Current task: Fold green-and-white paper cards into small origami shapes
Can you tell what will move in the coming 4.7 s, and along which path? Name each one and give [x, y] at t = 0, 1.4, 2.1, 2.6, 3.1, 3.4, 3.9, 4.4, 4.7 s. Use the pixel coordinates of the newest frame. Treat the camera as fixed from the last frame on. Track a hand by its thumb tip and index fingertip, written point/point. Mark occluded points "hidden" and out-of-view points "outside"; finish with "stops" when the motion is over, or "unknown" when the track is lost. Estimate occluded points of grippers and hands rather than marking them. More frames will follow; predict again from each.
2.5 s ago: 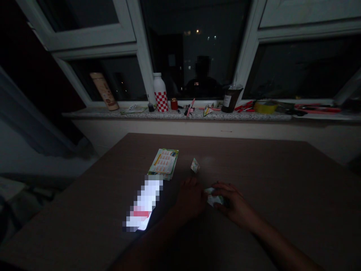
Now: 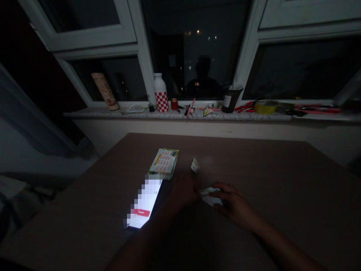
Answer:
green-and-white paper card: [212, 196] [214, 197] [213, 192] [217, 196] [216, 195] [215, 194] [218, 189] [218, 196] [215, 197]
left hand: [200, 195]/[196, 193] [216, 211]/[209, 195] [211, 199]/[209, 197] [213, 198]/[213, 198] [216, 198]/[213, 199] [211, 195]/[210, 195] [198, 185]/[198, 187] [215, 198]/[215, 198] [213, 194]/[213, 197]
right hand: [218, 206]/[208, 194] [223, 209]/[208, 194] [220, 200]/[213, 199] [223, 200]/[219, 199] [220, 203]/[216, 202] [222, 202]/[218, 202] [231, 196]/[228, 196] [222, 198]/[221, 198] [223, 193]/[223, 193]

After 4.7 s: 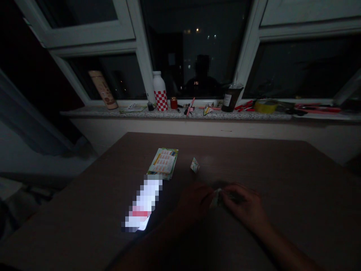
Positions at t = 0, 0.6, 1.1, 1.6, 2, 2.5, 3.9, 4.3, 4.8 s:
green-and-white paper card: [216, 197] [220, 189] [213, 186] [219, 182] [218, 182] [220, 187] [217, 201] [217, 201] [214, 198]
left hand: [214, 195]/[214, 198] [210, 187]/[209, 191] [207, 186]/[205, 195] [210, 193]/[208, 184] [211, 193]/[212, 193] [212, 193]/[213, 196] [214, 195]/[215, 196] [214, 193]/[215, 195] [212, 189]/[212, 190]
right hand: [223, 194]/[223, 194] [216, 193]/[219, 186] [228, 192]/[226, 181] [224, 197]/[221, 192] [224, 194]/[222, 198] [224, 192]/[221, 194] [220, 199]/[220, 188] [219, 198]/[219, 189] [217, 191]/[218, 191]

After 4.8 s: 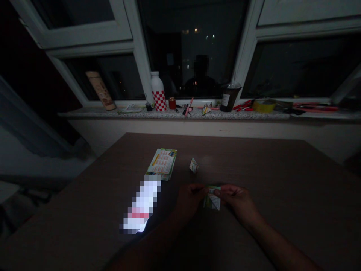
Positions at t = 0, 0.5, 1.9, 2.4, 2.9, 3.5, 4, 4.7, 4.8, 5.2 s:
green-and-white paper card: [213, 198] [212, 200] [206, 192] [206, 191] [216, 191] [213, 195] [213, 194] [213, 197] [215, 199] [216, 202]
left hand: [210, 189]/[210, 191] [209, 189]/[210, 191] [203, 183]/[202, 184] [201, 181]/[201, 182] [210, 195]/[209, 194] [210, 200]/[211, 199] [203, 192]/[204, 192] [208, 197]/[208, 188] [212, 199]/[214, 198] [213, 197]/[214, 200]
right hand: [215, 191]/[216, 192] [217, 189]/[216, 191] [212, 198]/[213, 207] [212, 199]/[215, 211] [224, 185]/[224, 189] [217, 202]/[210, 202] [225, 199]/[219, 197] [222, 198]/[218, 199] [219, 198]/[216, 200] [218, 195]/[216, 198]

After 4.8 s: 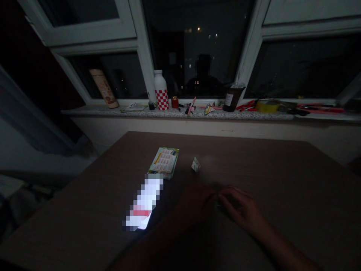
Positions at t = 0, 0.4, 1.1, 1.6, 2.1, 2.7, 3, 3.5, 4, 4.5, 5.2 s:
green-and-white paper card: [217, 199] [219, 202] [218, 189] [217, 190] [215, 195] [221, 195] [226, 200] [217, 193] [216, 188] [212, 183] [216, 196]
left hand: [214, 198]/[216, 198] [215, 197]/[216, 200] [211, 194]/[215, 191] [211, 193]/[214, 190] [211, 188]/[214, 195] [215, 195]/[215, 202] [217, 199]/[219, 203] [209, 188]/[211, 193] [208, 187]/[206, 189] [209, 186]/[204, 185] [214, 197]/[214, 192]
right hand: [222, 198]/[219, 199] [220, 195]/[218, 198] [224, 192]/[223, 194] [224, 192]/[226, 198] [221, 192]/[219, 195] [220, 193]/[218, 195] [219, 195]/[221, 199] [221, 196]/[223, 200] [219, 194]/[218, 195] [216, 201]/[216, 194] [219, 200]/[220, 190]

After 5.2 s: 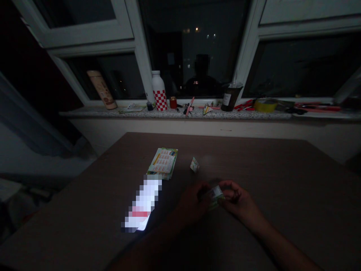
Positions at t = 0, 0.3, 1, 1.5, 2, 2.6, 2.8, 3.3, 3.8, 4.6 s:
green-and-white paper card: [215, 196] [213, 205] [216, 195] stops
left hand: [213, 197]/[213, 191] [210, 198]/[211, 197] [212, 211]/[214, 211] [211, 212]/[214, 212] [210, 207]/[212, 206] [211, 196]/[208, 196] [210, 195]/[208, 195] [207, 193]/[206, 192] stops
right hand: [218, 200]/[219, 189] [217, 199]/[216, 201] [220, 201]/[216, 202] [222, 204]/[215, 199] [223, 205]/[216, 197] [223, 204]/[216, 198] [220, 203]/[216, 198] [219, 206]/[214, 196] [218, 204]/[214, 192] [218, 204]/[209, 192]

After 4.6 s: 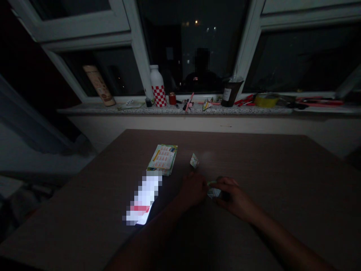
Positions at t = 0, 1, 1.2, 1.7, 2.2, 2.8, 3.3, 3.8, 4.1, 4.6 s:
left hand: [207, 187]/[205, 187] [203, 189]/[199, 187] [198, 186]/[197, 185] [207, 193]/[204, 189] [215, 201]/[206, 189] [214, 200]/[207, 186] [206, 189]/[208, 188] [206, 189]/[209, 189] [208, 186]/[210, 184] [211, 186]/[211, 188]
right hand: [217, 199]/[209, 187] [217, 199]/[209, 188] [218, 200]/[209, 188] [221, 200]/[209, 189] [222, 200]/[209, 188] [223, 199]/[211, 184] [223, 198]/[213, 181] [222, 191]/[213, 185] [221, 187]/[217, 186] [216, 191]/[216, 196]

